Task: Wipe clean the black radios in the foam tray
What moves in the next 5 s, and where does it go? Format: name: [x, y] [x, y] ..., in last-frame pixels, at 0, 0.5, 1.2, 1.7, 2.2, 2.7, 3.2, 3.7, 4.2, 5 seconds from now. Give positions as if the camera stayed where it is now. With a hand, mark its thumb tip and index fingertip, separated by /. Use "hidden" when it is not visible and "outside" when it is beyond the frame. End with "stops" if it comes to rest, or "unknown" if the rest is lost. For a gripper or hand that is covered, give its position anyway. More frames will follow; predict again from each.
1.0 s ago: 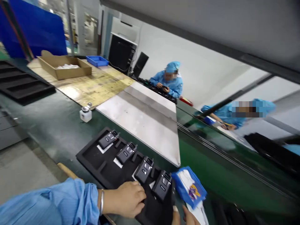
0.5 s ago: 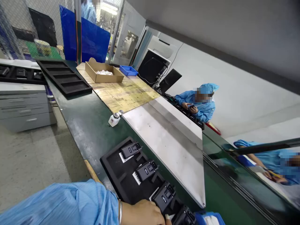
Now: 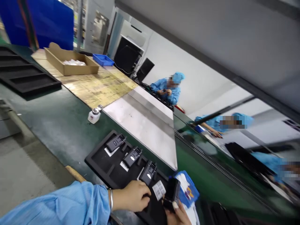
black radio: [172, 193] [162, 204] [157, 195] [167, 187] [164, 186] [164, 187] [164, 188] [163, 190] stops
black radio: [148, 173] [148, 173] [148, 173] [148, 173] [152, 169] [150, 172] [151, 174] [154, 180] [147, 176] [147, 179]
black radio: [132, 157] [132, 157] [132, 157] [132, 157] [132, 157] [132, 157] [132, 157] [132, 157] [135, 153] [134, 164]
left hand: [149, 201]/[152, 197] [154, 184]/[155, 174] [164, 178]/[162, 180] [152, 181]/[154, 161] [153, 179]/[151, 156] [153, 175]/[151, 171] [152, 176]/[151, 178] [151, 193]/[151, 181] [133, 167]/[137, 150] [133, 177]/[132, 170]
right hand: [175, 202]/[173, 194] [174, 224]/[164, 209] [156, 207]/[165, 198] [165, 191]/[173, 195] [162, 189]/[169, 195] [162, 191]/[170, 196] [166, 190]/[173, 191] [152, 185]/[159, 181] [143, 175]/[156, 172] [131, 165]/[141, 161]

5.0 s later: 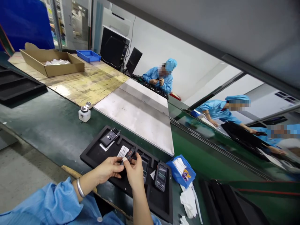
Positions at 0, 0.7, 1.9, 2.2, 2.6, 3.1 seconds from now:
black radio: [129, 156] [124, 155] [120, 154] [123, 154] stops
black radio: [110, 137] [112, 137] [106, 146] stops
left hand: [127, 169]/[127, 162] [109, 145]/[110, 130] [105, 144]/[107, 145] [108, 140]/[107, 145] [104, 151]/[101, 143] [104, 157]/[103, 138]
right hand: [125, 158]/[136, 152] [122, 153]/[132, 148] [118, 148]/[117, 149] [121, 154]/[120, 155] [132, 168]/[131, 167] [142, 185]/[142, 182]

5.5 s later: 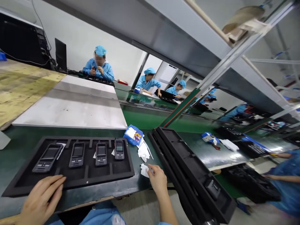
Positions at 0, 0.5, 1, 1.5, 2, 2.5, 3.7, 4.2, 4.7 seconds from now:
small white wipe: hidden [143, 158] [120, 141] [120, 146] [117, 141] [116, 141] [119, 145] [123, 152] [102, 145]
right hand: [149, 169]/[148, 165] [144, 157]/[143, 156] [125, 142]/[121, 143] [122, 144]/[118, 145] [121, 144]/[117, 146] [119, 140]/[115, 142] [122, 145]/[119, 146] [125, 148]/[122, 149] [105, 144]/[102, 145]

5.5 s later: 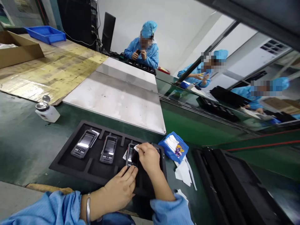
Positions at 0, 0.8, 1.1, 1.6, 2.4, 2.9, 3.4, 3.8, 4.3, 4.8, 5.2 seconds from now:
small white wipe: [137, 148] [128, 149] [128, 161] [111, 146] [110, 141] [102, 152] [100, 145] [113, 149] [101, 150] [95, 151] [87, 146]
left hand: [137, 196]/[137, 179] [135, 198]/[134, 184] [134, 200]/[132, 187] [112, 191]/[112, 168] [111, 187]/[113, 166] stops
right hand: [140, 153]/[135, 153] [131, 152]/[129, 153] [130, 161]/[128, 161] [113, 148]/[111, 148] [112, 140]/[111, 140] [106, 150]/[102, 152] [105, 144]/[101, 147] [116, 148]/[113, 150] [105, 149]/[102, 151] [96, 151]/[96, 151] [89, 144]/[89, 144]

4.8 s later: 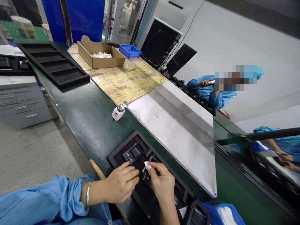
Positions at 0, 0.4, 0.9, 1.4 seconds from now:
small white wipe: [147, 165] [137, 153] [141, 147] [128, 152]
left hand: [134, 188]/[140, 180] [128, 178]/[132, 165] [128, 175]/[133, 165] [127, 175]/[132, 166]
right hand: [150, 165]/[147, 165] [140, 153]/[138, 152] [142, 151]/[139, 150] [133, 151]/[129, 149]

